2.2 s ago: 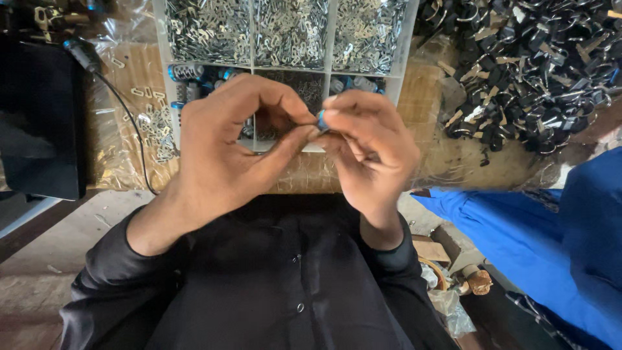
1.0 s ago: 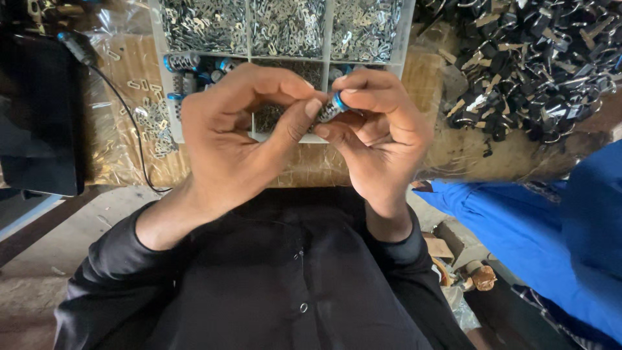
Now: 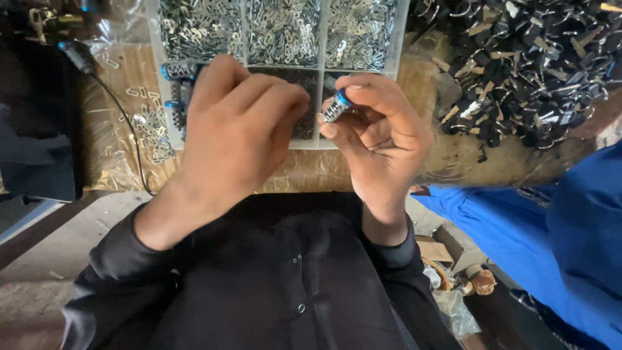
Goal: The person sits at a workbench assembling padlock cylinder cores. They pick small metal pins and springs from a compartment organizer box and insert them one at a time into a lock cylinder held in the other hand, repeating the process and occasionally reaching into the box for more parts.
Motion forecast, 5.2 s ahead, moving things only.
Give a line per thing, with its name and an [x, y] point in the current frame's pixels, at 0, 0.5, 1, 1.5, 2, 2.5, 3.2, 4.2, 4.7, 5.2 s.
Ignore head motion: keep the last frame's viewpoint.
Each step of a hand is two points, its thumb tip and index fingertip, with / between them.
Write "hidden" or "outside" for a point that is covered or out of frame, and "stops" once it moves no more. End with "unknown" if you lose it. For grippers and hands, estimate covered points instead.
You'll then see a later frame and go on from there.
grey lock cylinder with blue cap: [335, 107] [338, 109] [334, 109] [324, 116] [335, 105] [332, 100] [328, 110] [346, 114] [366, 223] [374, 210]
left hand: [293, 106]/[294, 96] [305, 99]/[298, 85] [291, 114]/[290, 105] [298, 125]/[292, 117] [288, 114]/[297, 98] [298, 120]/[306, 96] [298, 119]/[298, 100] [277, 127]/[292, 102] [426, 111]/[430, 93] unknown
right hand: [324, 125]/[350, 97] [326, 127]/[352, 100] [322, 130]/[350, 101] [318, 131]/[335, 115] [323, 124]/[348, 98] [320, 121]/[345, 86] [315, 127]/[341, 100] [335, 138]/[366, 105] [353, 234]/[379, 219] [360, 222]/[385, 210]

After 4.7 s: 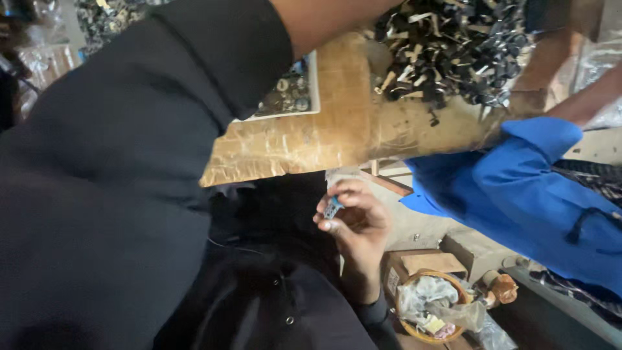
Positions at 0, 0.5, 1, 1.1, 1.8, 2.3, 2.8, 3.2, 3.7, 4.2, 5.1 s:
grey lock cylinder with blue cap: [332, 207] [337, 190] [391, 181] [421, 185] [368, 137] [347, 198] [319, 201] [304, 216] [281, 207] [277, 205] [270, 201]
pair of black-headed keys on a ring: hidden hidden [307, 206] [344, 164] [329, 140] stops
right hand: [322, 222]/[344, 199] [326, 206]/[347, 187] [374, 192]/[404, 172] [396, 192]/[432, 174] [352, 155]/[382, 130] [331, 208]/[358, 187] [309, 223]/[332, 191] [296, 233]/[312, 205] [276, 227]/[286, 193] [271, 233]/[266, 210] [269, 222]/[277, 186]

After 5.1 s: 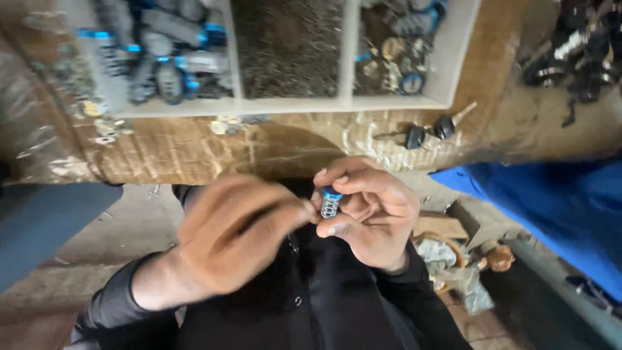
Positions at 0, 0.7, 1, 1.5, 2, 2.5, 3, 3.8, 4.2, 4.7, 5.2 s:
grey lock cylinder with blue cap: [330, 203] [306, 194] [263, 221] [258, 229] [293, 209] [291, 223] [325, 209] [316, 218] [330, 228] [313, 220] [317, 211]
left hand: [272, 204]/[281, 195] [281, 207]/[271, 198] [246, 232]/[244, 219] [239, 232]/[221, 205] [221, 184]/[157, 138] [218, 206]/[215, 180] [301, 221]/[306, 217] [287, 204]/[284, 169] [303, 179]/[280, 121] [232, 188]/[236, 179] [307, 227]/[313, 219]
right hand: [326, 227]/[344, 186] [300, 219]/[311, 176] [265, 242]/[270, 209] [265, 250]/[259, 208] [297, 235]/[301, 195] [292, 240]/[297, 202] [323, 229]/[333, 192] [317, 241]/[316, 205] [329, 245]/[335, 216] [310, 238]/[318, 204] [313, 235]/[322, 202]

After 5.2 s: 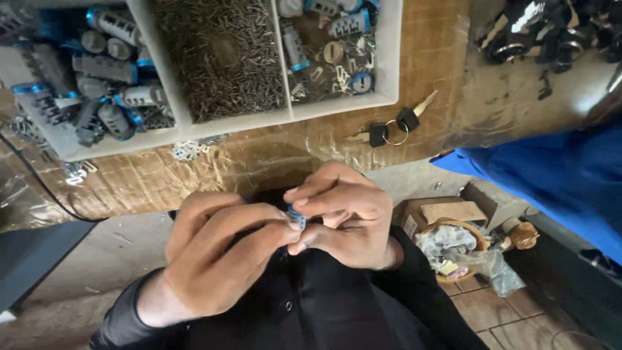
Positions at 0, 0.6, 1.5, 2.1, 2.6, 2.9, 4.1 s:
grey lock cylinder with blue cap: [297, 218] [391, 199] [347, 208] [334, 233] [382, 229] [382, 221] [362, 212]
left hand: [285, 236]/[286, 228] [328, 176]/[346, 147] [313, 232]/[314, 227] [333, 247]/[334, 199] [346, 96]/[348, 78] [313, 115]/[319, 75] [283, 192]/[295, 183]
right hand: [297, 242]/[300, 208] [379, 224]/[400, 189] [341, 230]/[356, 191] [342, 252]/[343, 222] [376, 247]/[389, 216] [376, 242]/[389, 210] [361, 235]/[374, 198]

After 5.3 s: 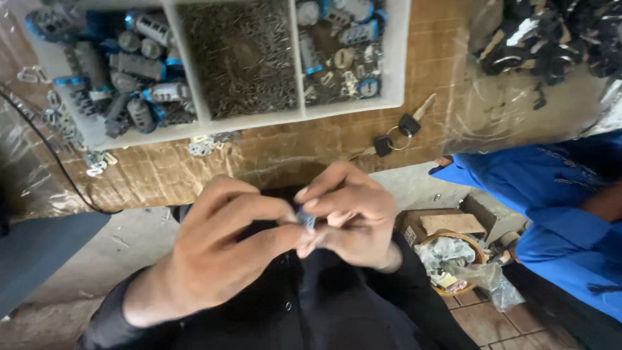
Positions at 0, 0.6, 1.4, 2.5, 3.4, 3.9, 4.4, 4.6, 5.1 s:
grey lock cylinder with blue cap: [307, 220] [435, 192] [253, 187] [235, 164] hidden hidden hidden hidden hidden
pair of black-headed keys on a ring: [398, 137] [398, 137] [196, 223] [160, 192] hidden hidden hidden hidden hidden
left hand: [292, 240]/[300, 229] [358, 159]/[382, 128] [241, 200]/[236, 197] [174, 155]/[177, 148] [302, 205]/[276, 112] unknown
right hand: [311, 238]/[311, 207] [435, 205]/[440, 186] [265, 188]/[252, 168] [240, 179]/[246, 166] [260, 190]/[278, 174] [297, 183]/[305, 157] outside outside outside

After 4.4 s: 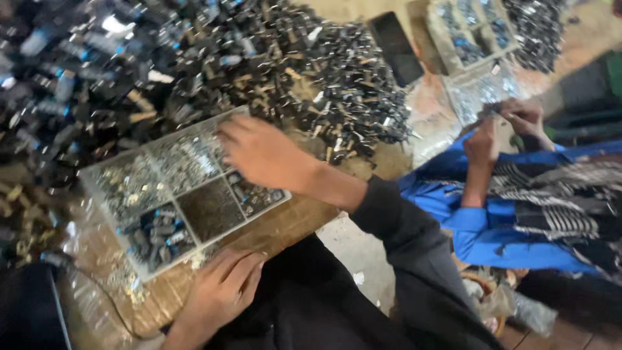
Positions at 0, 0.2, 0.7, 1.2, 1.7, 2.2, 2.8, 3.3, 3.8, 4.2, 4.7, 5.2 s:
left hand: [258, 265]/[259, 256] [259, 265]/[261, 257] [258, 264]/[260, 255] [257, 260]/[259, 251] [257, 255]/[256, 247] [256, 254]/[257, 244] [257, 253]/[257, 243] [259, 252]/[259, 242] stops
right hand: [231, 163]/[223, 140] [227, 158]/[216, 138] [222, 169]/[210, 139] [226, 181]/[219, 153] [247, 184]/[221, 170] [254, 176]/[238, 166] [258, 168]/[245, 161] [258, 167]/[254, 158] [255, 167]/[256, 156] [255, 166]/[258, 156] [258, 164]/[259, 154] [247, 167]/[256, 153]

